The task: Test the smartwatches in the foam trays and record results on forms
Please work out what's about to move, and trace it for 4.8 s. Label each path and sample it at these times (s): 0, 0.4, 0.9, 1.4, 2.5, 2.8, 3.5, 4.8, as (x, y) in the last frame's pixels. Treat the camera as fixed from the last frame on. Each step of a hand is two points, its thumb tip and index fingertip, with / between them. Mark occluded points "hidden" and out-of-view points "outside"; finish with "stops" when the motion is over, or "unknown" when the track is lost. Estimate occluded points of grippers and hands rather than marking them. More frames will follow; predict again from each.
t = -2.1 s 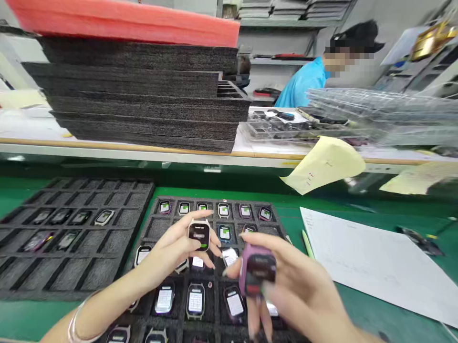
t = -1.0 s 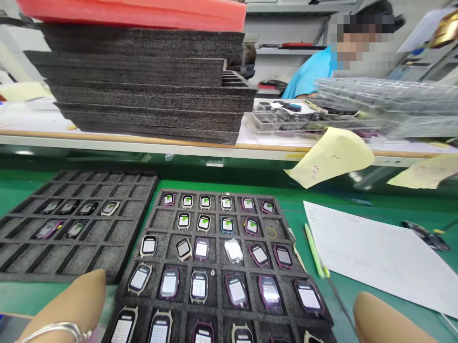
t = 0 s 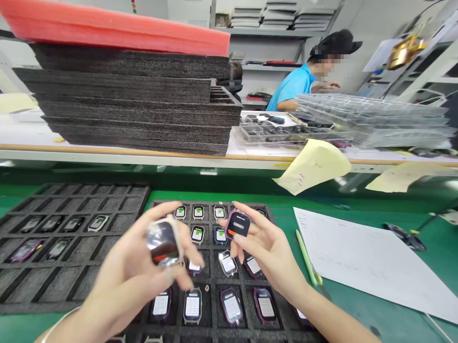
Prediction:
silver smartwatch: hidden (201, 235) (195, 236) (196, 237) (172, 229) (153, 223) (154, 231) (154, 231)
purple smartwatch: (238, 226) (241, 229) (233, 229) (235, 234) (255, 221) (267, 229) (266, 237) hidden
purple smartwatch: (195, 266) (195, 266) (195, 266) (195, 266) (195, 266) (195, 266) (194, 263) (200, 232)
silver smartwatch: (227, 262) (227, 262) (227, 262) (227, 262) (227, 262) (227, 262) (222, 260) (230, 224)
right hand: (237, 234)/(234, 201) (239, 227)/(233, 210) (233, 238)/(228, 208) (237, 229)/(227, 213) (252, 231)/(250, 211) (263, 235)/(261, 220) (234, 267)/(220, 255) (232, 226)/(225, 209)

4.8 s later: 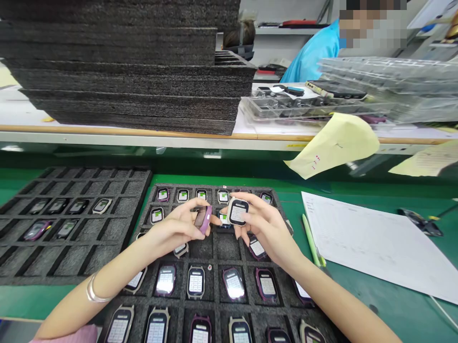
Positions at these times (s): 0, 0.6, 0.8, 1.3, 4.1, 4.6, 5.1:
purple smartwatch: (203, 219) (198, 220) (198, 218) (199, 220) hidden (187, 222) (205, 224)
silver smartwatch: (238, 212) (242, 218) (241, 216) (236, 217) hidden (247, 212) (249, 220)
left hand: (204, 236)/(211, 205) (196, 236)/(208, 211) (196, 226)/(208, 205) (207, 213)/(211, 201) unknown

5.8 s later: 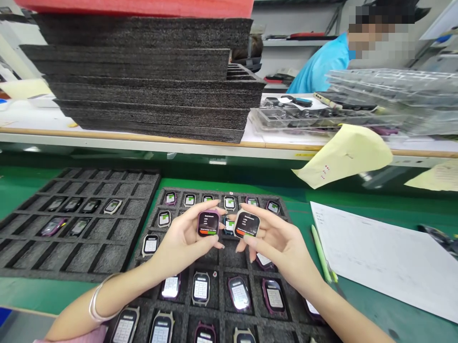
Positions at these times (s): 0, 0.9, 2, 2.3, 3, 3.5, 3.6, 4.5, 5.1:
purple smartwatch: (208, 225) (207, 228) (200, 231) (200, 230) (204, 234) (211, 252) stops
silver smartwatch: (247, 226) (243, 231) (237, 239) (237, 241) (234, 244) (236, 255) stops
silver smartwatch: hidden hidden hidden hidden hidden hidden hidden (189, 239) (212, 216)
purple smartwatch: (263, 259) (263, 259) (263, 259) (263, 259) (263, 259) (263, 259) (262, 256) (250, 229) (248, 222)
left hand: (220, 236)/(221, 200) (216, 242)/(219, 204) (210, 237)/(215, 207) (211, 231)/(214, 209) (215, 253)/(213, 209) (216, 268)/(220, 243) (213, 264)/(216, 241) (195, 250)/(192, 234) (214, 230)/(217, 206)
right hand: (245, 234)/(241, 203) (242, 240)/(235, 209) (237, 250)/(229, 220) (236, 251)/(228, 221) (235, 256)/(224, 223) (253, 259)/(241, 242) (265, 257)/(254, 249) (253, 242)/(244, 217) (240, 235)/(242, 207)

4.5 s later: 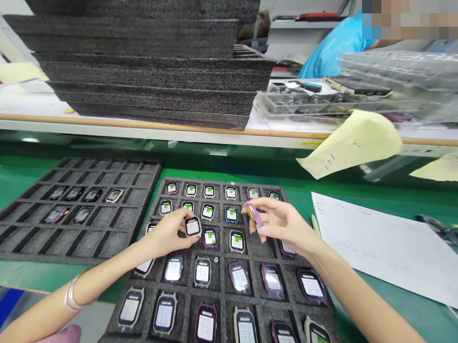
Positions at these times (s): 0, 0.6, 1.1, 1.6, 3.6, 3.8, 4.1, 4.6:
silver smartwatch: (192, 226) (215, 204) (217, 210) (213, 209) hidden hidden hidden (179, 207)
purple smartwatch: (255, 215) (253, 208) (258, 211) (253, 217) hidden hidden hidden (262, 206)
left hand: (198, 237)/(196, 222) (217, 218)/(220, 194) (218, 213)/(225, 195) (216, 205)/(220, 187) unknown
right hand: (257, 228)/(248, 205) (244, 222)/(246, 195) (257, 202)/(250, 197) (258, 209)/(247, 200) unknown

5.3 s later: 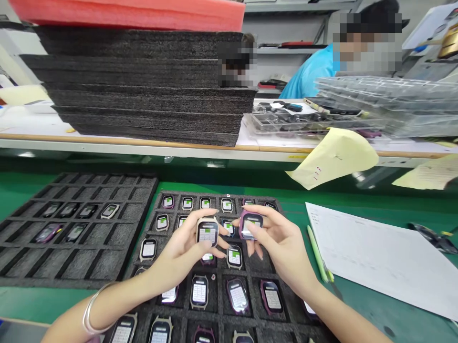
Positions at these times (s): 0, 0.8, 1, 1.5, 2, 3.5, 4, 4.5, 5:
silver smartwatch: (208, 232) (200, 227) (201, 230) (198, 230) (198, 232) (175, 239) stops
purple smartwatch: (251, 226) (243, 225) (245, 229) (241, 230) (239, 237) (242, 238) stops
silver smartwatch: (148, 249) (148, 249) (148, 249) (148, 249) (148, 249) (148, 249) (148, 249) (160, 228) (149, 226)
purple smartwatch: (275, 252) (275, 252) (275, 252) (275, 252) (275, 252) (275, 252) (275, 252) (275, 252) (265, 236)
black foam tray full of smartwatches: (218, 272) (218, 272) (218, 272) (218, 272) (218, 272) (218, 272) (213, 265) (213, 249) (213, 248)
left hand: (215, 238)/(218, 212) (214, 235)/(213, 206) (213, 237)/(213, 211) (212, 234)/(211, 214) (211, 240)/(210, 211) (175, 264)/(173, 248) (161, 259)/(159, 241) (158, 237)/(162, 217) (159, 233)/(158, 220)
right hand: (247, 220)/(242, 207) (247, 228)/(237, 206) (250, 223)/(239, 208) (243, 239)/(236, 210) (238, 251)/(232, 215) (292, 259)/(287, 241) (289, 253)/(289, 246) (275, 241)/(271, 229) (272, 238)/(273, 228)

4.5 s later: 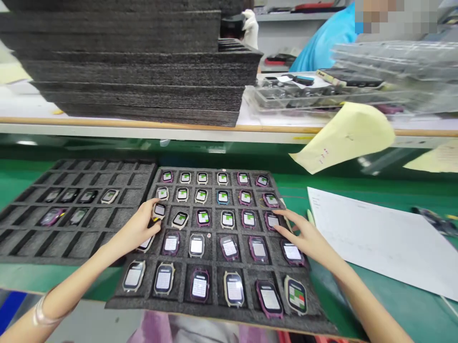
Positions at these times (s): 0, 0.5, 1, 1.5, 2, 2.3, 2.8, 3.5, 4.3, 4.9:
silver smartwatch: (159, 211) (143, 209) (148, 192) (183, 185) (199, 204) (188, 195) (180, 196) (172, 207) hidden hidden
purple smartwatch: (273, 220) (267, 219) (226, 199) hidden hidden hidden hidden hidden hidden hidden
left hand: (159, 220)/(163, 201) (160, 216)/(159, 204) (167, 199)/(172, 186) (187, 193)/(199, 182) (207, 204)/(216, 196) (206, 197)/(212, 189) (200, 197)/(208, 184) (199, 210)/(209, 186) (178, 280)/(210, 221) unknown
right hand: (276, 225)/(272, 213) (273, 222)/(275, 212) (253, 208)/(253, 189) (238, 197)/(231, 185) (241, 196)/(234, 188) (243, 197)/(237, 187) (243, 198)/(236, 185) (243, 201)/(235, 186) unknown

